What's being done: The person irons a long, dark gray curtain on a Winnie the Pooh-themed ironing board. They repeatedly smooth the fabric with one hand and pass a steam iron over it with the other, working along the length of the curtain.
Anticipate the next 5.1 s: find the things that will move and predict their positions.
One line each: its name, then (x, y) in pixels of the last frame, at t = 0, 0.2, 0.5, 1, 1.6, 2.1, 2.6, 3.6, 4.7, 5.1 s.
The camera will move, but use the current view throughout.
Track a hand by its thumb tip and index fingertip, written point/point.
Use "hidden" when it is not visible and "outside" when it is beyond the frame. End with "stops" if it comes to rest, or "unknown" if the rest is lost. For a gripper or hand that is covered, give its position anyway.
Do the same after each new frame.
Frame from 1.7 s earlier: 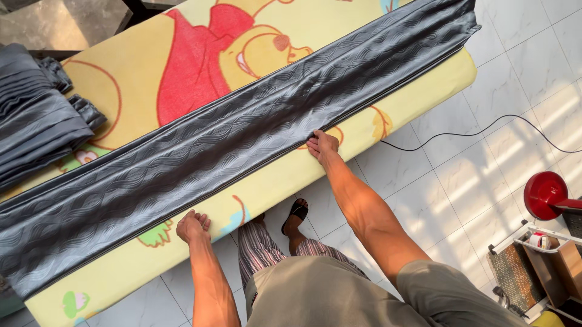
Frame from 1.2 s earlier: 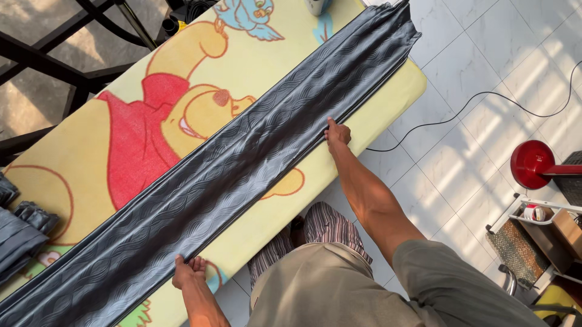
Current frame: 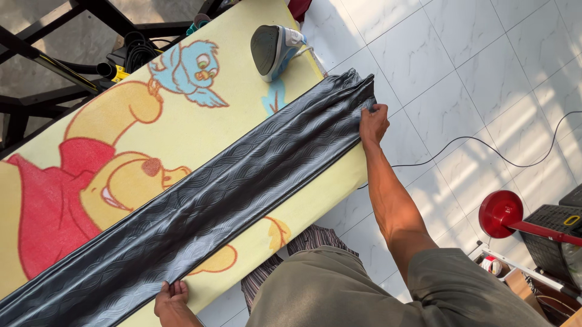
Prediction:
long dark gray curtain: (123, 262) (127, 254) (122, 256) (120, 265) (122, 270) (117, 273) (116, 276) (105, 260) stops
blue and white steam iron: (276, 51) (276, 51) (297, 43) (522, 73) (338, 135) (337, 137) (338, 146) (304, 163) (382, 205) (360, 195)
left hand: (164, 281)/(169, 280) (171, 272)/(176, 273) (174, 264)/(179, 265) (177, 265)/(183, 266) (178, 271)/(183, 273) (177, 274)/(181, 275) (177, 269)/(174, 277) (220, 234)/(193, 241) (297, 191)/(298, 162) (299, 192)/(302, 165)
right hand: (362, 109)/(372, 107) (316, 66)/(324, 34) (309, 41)/(306, 28) (510, 72)/(523, 65) (330, 149)/(329, 139) (332, 148)/(336, 142) (335, 158)/(336, 152) (299, 185)/(298, 177) (388, 210)/(395, 210) (368, 197)/(376, 198)

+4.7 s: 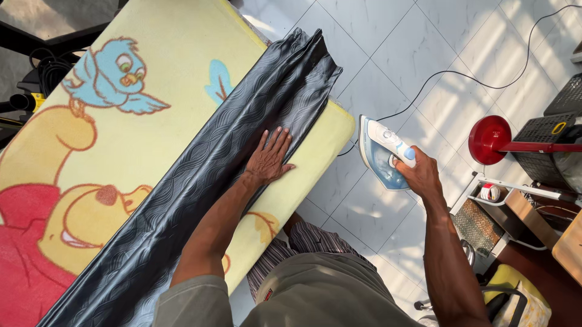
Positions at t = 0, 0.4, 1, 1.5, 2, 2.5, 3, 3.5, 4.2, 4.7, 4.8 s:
long dark gray curtain: (118, 295) (118, 295) (118, 295) (118, 295) (118, 295) (118, 295) (118, 295) (118, 295) (125, 279) (116, 292) (112, 295)
blue and white steam iron: (387, 154) (363, 144) (310, 95) (319, 98) (302, 105) (280, 122) (299, 120) (266, 146) (261, 156) (247, 177) (241, 184)
left hand: (296, 166)/(289, 135) (298, 166)/(295, 137) (298, 164)/(293, 136) (297, 178)/(289, 153) (288, 187)/(272, 164) (286, 187)/(271, 167) (280, 193)/(264, 175) (278, 196)/(259, 181) (164, 279)/(175, 287) (147, 311)/(152, 312) (142, 317)/(146, 316)
right hand: (396, 161)/(403, 159) (372, 152)/(380, 151) (323, 99)/(324, 95) (327, 100)/(328, 96) (312, 109)/(313, 104) (294, 125)/(293, 120) (312, 120)/(312, 115) (279, 143)/(277, 138) (273, 152)/(272, 148) (257, 174)/(256, 169) (252, 181)/(250, 177)

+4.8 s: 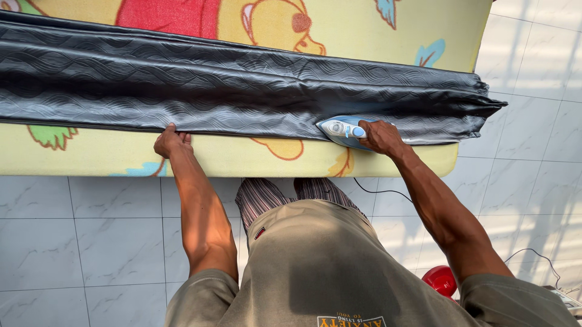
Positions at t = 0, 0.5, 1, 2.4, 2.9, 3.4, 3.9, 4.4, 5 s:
long dark gray curtain: (220, 88) (213, 83) (196, 81) (181, 69) (186, 81) (167, 76) (137, 70) (69, 65) (55, 57)
blue and white steam iron: (353, 131) (308, 131) (277, 128) (343, 305) (263, 130) (226, 114) (172, 110) (117, 105) (72, 105)
left hand: (172, 125)/(173, 128) (137, 118)/(141, 120) (106, 116)/(111, 117) (95, 107)/(105, 111) (99, 113)/(107, 117) (76, 114)/(81, 116) (12, 108)/(22, 110) outside outside
right hand: (363, 138)/(365, 134) (318, 138)/(321, 131) (288, 133)/(291, 126) (342, 306)/(356, 308) (274, 137)/(279, 131) (237, 119)/(239, 114) (183, 116)/(184, 108) (126, 111)/(127, 104) (83, 112)/(83, 103)

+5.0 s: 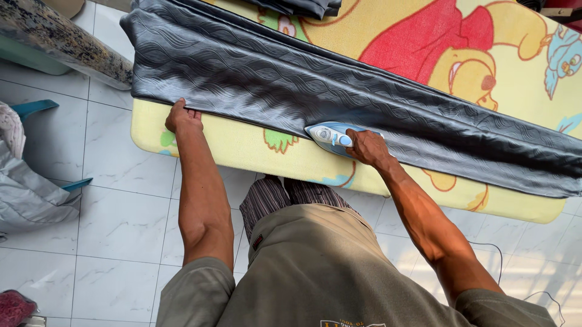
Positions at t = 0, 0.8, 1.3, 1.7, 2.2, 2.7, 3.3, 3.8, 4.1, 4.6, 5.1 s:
long dark gray curtain: (405, 118) (384, 111) (378, 100) (356, 110) (325, 107) (313, 99) (304, 97) (296, 92) (301, 93) (392, 125) (392, 125)
blue and white steam iron: (339, 140) (293, 120) (252, 112) (218, 106) (181, 104) (148, 102) (146, 87) (142, 93) (143, 105) (155, 106) (253, 121)
left hand: (181, 98)/(184, 101) (146, 89)/(153, 91) (136, 86)/(143, 87) (127, 84)/(134, 84) (116, 84)/(126, 84) (120, 91)/(122, 94) (117, 93)/(122, 94) (110, 91)/(116, 93) (119, 92)/(121, 95) (103, 97)/(85, 97) (172, 87)/(135, 74)
right hand: (350, 148)/(354, 142) (304, 126)/(308, 120) (263, 114)/(268, 110) (229, 111)/(232, 104) (192, 109)/(195, 101) (156, 106)/(159, 93) (155, 93)/(160, 82) (150, 99)/(153, 88) (151, 109)/(156, 98) (167, 119)/(175, 108) (255, 134)/(267, 127)

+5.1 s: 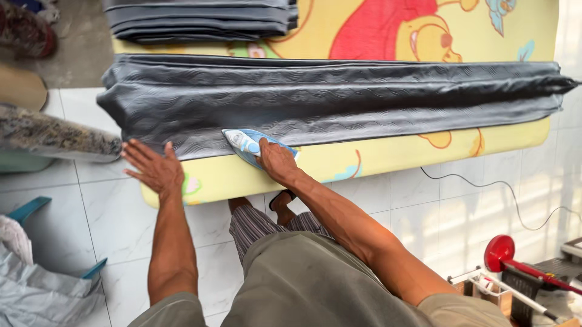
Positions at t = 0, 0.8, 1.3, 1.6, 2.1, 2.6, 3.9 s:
blue and white steam iron: (255, 148) (415, 139) (505, 144) (553, 138) outside (575, 117) outside
left hand: (170, 141)/(132, 141) (348, 140)/(321, 133) (360, 144)/(330, 141) (388, 136)/(364, 138) (457, 134)/(437, 125) (473, 129)/(451, 128) (469, 155)/(451, 159)
right hand: (261, 159)/(269, 149) (404, 149)/(408, 147) (497, 150)/(502, 150) (548, 142)/(551, 144) outside (567, 131)/(567, 126) outside

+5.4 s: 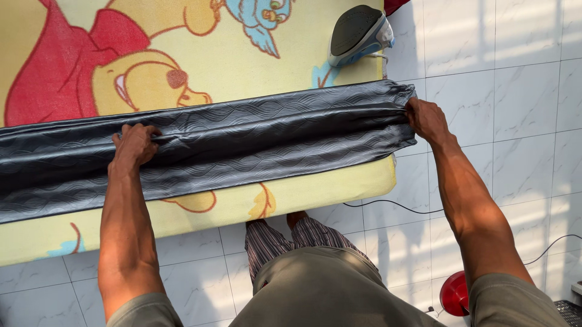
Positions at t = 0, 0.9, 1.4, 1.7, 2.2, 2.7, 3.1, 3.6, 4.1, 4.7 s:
long dark gray curtain: (114, 162) (116, 158) (115, 162) (115, 163) (111, 163) (113, 156) (115, 146) (122, 149) (130, 147) (133, 145)
left hand: (155, 147)/(159, 133) (170, 195)/(171, 192) (177, 202)/(177, 196) (176, 200)/(176, 196) (175, 198)/(173, 202) (179, 192)/(178, 196) (174, 183)/(171, 190) (87, 184)/(90, 194) (79, 181)/(80, 182) (89, 191)/(92, 193)
right hand: (407, 112)/(410, 109) (409, 146)/(405, 139) (409, 150)/(403, 139) (421, 139)/(420, 142) (417, 136)/(417, 141) (417, 134)/(424, 137) (318, 170)/(317, 158) (312, 167)/(311, 159) (307, 167)/(310, 166) (312, 167)/(314, 161)

